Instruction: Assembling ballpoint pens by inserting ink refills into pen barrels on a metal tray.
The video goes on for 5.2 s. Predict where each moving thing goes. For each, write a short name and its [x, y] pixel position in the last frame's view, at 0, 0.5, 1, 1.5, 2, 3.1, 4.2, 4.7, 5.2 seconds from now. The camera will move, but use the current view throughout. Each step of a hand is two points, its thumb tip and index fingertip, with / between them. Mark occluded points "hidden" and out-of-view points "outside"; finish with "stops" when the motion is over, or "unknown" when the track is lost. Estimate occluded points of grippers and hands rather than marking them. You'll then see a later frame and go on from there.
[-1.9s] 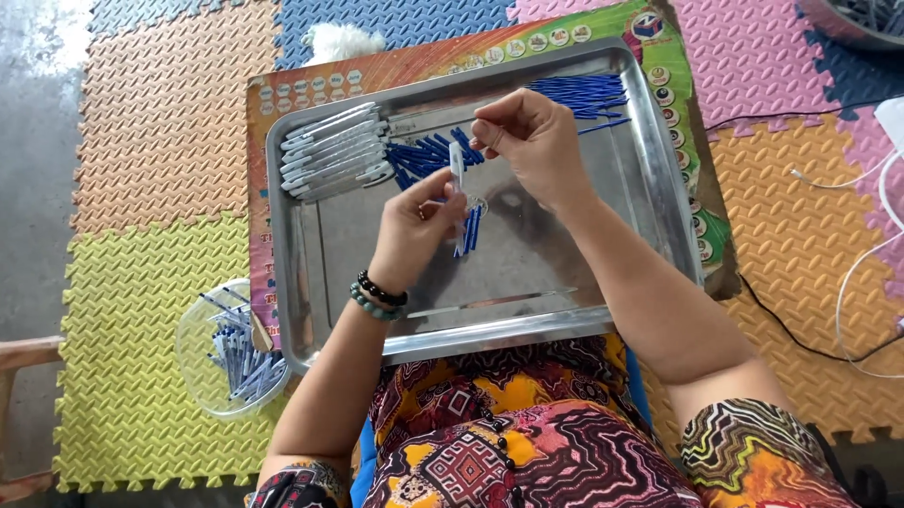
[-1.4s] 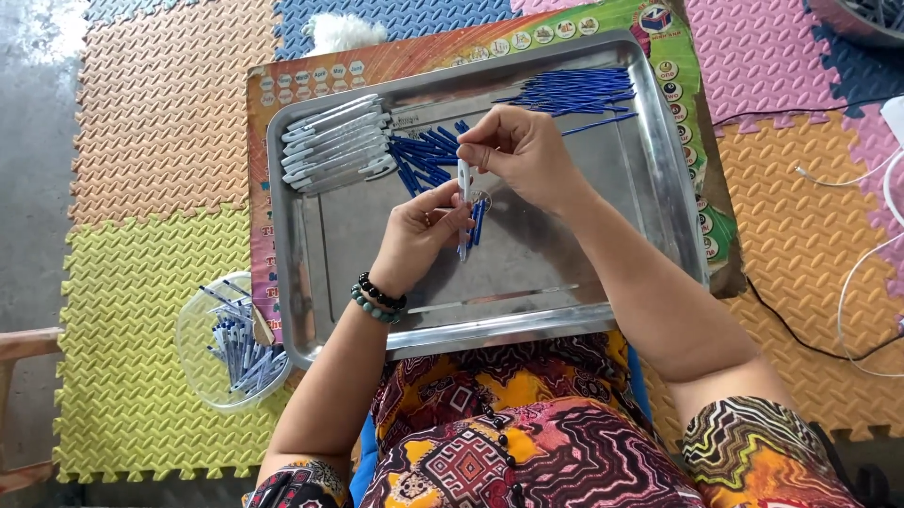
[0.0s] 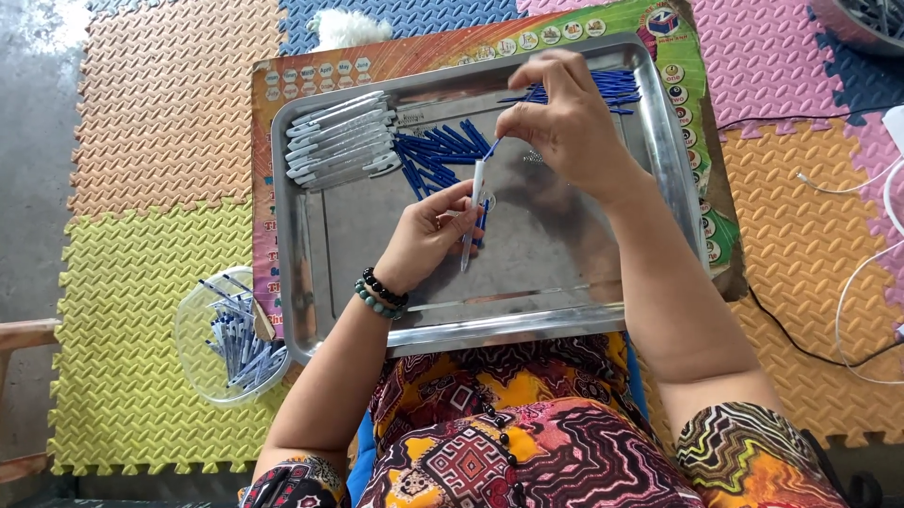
clear pen barrel with white clip: [472, 214] [463, 201] [450, 193] [471, 214] [473, 216] [471, 216] [268, 222] hidden hidden
blue plastic pen tube: [483, 223] [483, 223] [483, 223] [491, 132] [483, 153] hidden hidden hidden hidden
left hand: [474, 218]/[480, 184] [461, 200]/[462, 168] [447, 192]/[451, 159] [470, 217]/[480, 188] [475, 221]/[483, 190] [471, 212]/[474, 181] [275, 228]/[248, 181] [206, 305]/[186, 295] [314, 188]/[315, 163]
right hand: [503, 130]/[502, 128] [475, 145]/[457, 128] [484, 221]/[496, 202] [487, 126]/[502, 108] [479, 141]/[496, 130] [474, 152]/[483, 158] [597, 283]/[604, 350] [588, 230]/[596, 319] [675, 301]/[676, 392]

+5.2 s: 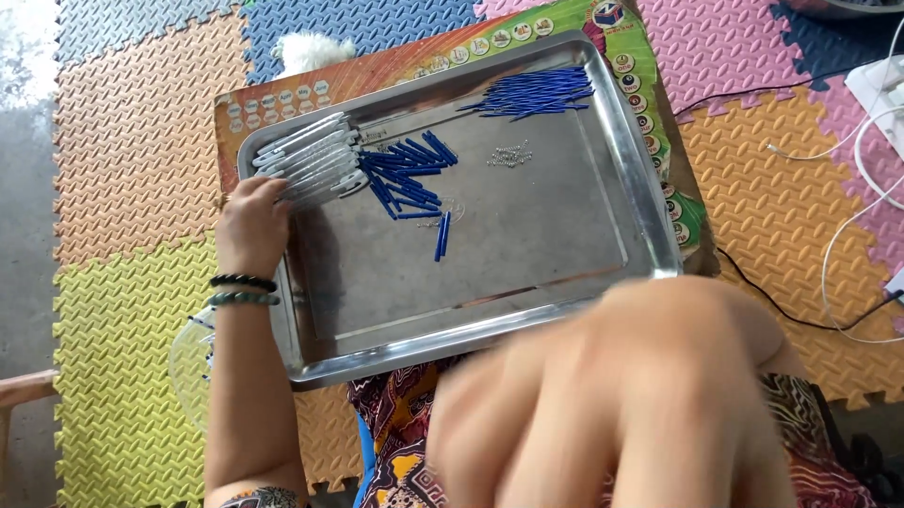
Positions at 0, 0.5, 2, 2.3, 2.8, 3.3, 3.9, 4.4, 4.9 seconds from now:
clear pen barrel with white clip: hidden [304, 172] [425, 224] [425, 226] [423, 225] [430, 235] [434, 240] [431, 238] [412, 218]
thin blue ink refill: hidden hidden hidden hidden hidden [496, 106] [452, 148] [436, 211] hidden
left hand: [286, 207]/[285, 183] [292, 202]/[290, 190] [410, 202]/[420, 181] [415, 202]/[423, 182] [415, 204]/[424, 184] [425, 210]/[432, 180] [431, 217]/[443, 186] [427, 216]/[434, 182] [397, 192]/[397, 153]
right hand: [551, 288]/[580, 375] [498, 100]/[494, 97] [419, 162]/[412, 149] [419, 168]/[413, 157] [533, 102]/[529, 100] [510, 101]/[496, 103] [445, 169]/[445, 176] [434, 179]/[408, 156] [444, 224]/[445, 213]

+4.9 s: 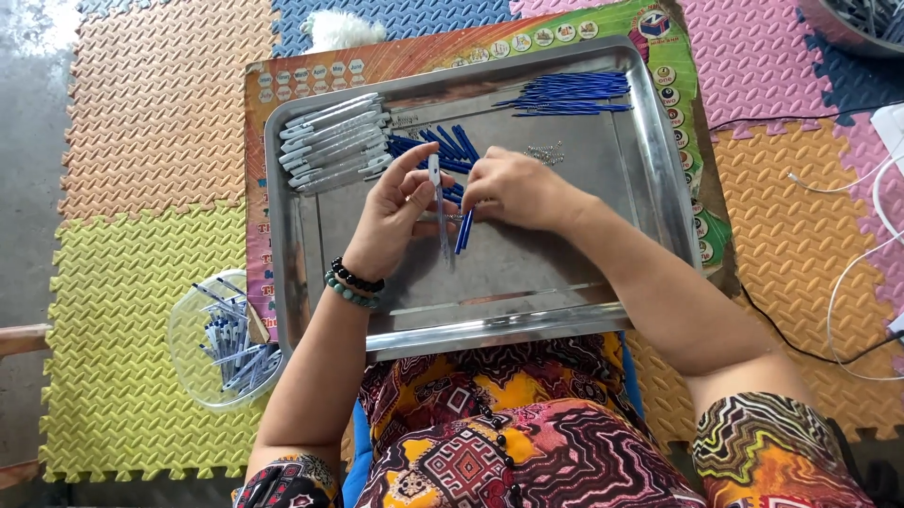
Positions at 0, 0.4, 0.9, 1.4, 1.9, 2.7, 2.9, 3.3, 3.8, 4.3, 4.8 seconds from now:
clear pen barrel with white clip: [439, 209] [440, 208] [447, 218] [456, 228] [457, 229] [454, 228] [454, 228] [458, 228] [454, 223] [200, 299] hidden
blue plastic pen tube: [468, 230] [470, 234] [489, 166] [483, 144] [473, 156] [464, 174] [465, 173] hidden hidden hidden hidden
left hand: [427, 182]/[430, 142] [427, 182]/[434, 148] [440, 194]/[448, 164] [452, 204]/[465, 176] [453, 207]/[464, 180] [451, 206]/[463, 181] [451, 203]/[462, 180] [455, 204]/[464, 182] [449, 199]/[461, 176] [202, 300]/[194, 296] [193, 247]/[182, 229]
right hand: [467, 218]/[470, 207] [473, 242]/[472, 229] [485, 162]/[474, 163] [485, 141]/[483, 109] [472, 159]/[475, 129] [464, 169]/[463, 165] [466, 166]/[466, 167] [466, 170]/[472, 173] [468, 157]/[463, 156] [544, 119]/[539, 113] [452, 220]/[454, 208]

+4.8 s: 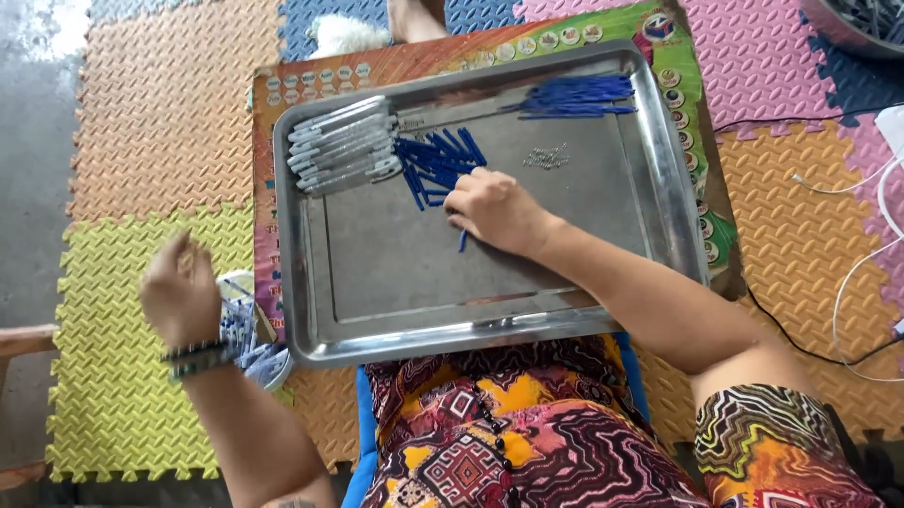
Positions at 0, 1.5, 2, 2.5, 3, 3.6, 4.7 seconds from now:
thin blue ink refill: hidden hidden hidden hidden hidden [546, 118] [575, 122]
left hand: [196, 250]/[184, 232] [357, 190]/[358, 182] [453, 189]/[454, 180] [460, 203]/[463, 191] [453, 196]/[456, 170] [457, 201]/[462, 179] [463, 204]/[470, 177]
right hand: [451, 221]/[454, 209] [490, 176]/[481, 173] [483, 137]/[489, 129] [470, 159]/[478, 155] [559, 109]/[555, 107] [555, 107]/[561, 103] [479, 157]/[463, 161]

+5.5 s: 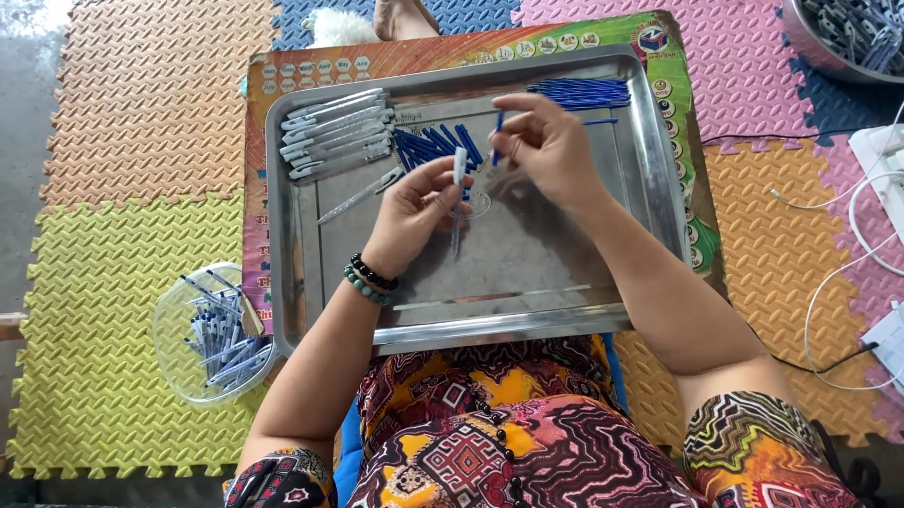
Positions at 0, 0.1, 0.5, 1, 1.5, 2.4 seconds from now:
blue plastic pen tube: [497, 137] [502, 131] [499, 136] [494, 144] [485, 156] hidden
left hand: [453, 187]/[454, 157] [464, 201]/[470, 168] [469, 205]/[476, 174] [471, 208]/[478, 177] [469, 200]/[471, 173] [460, 196]/[465, 170]
right hand: [491, 142]/[498, 100] [499, 133]/[510, 100] [496, 137]/[509, 109] [491, 144]/[502, 126] [491, 139]/[486, 136] [484, 146]/[484, 155]

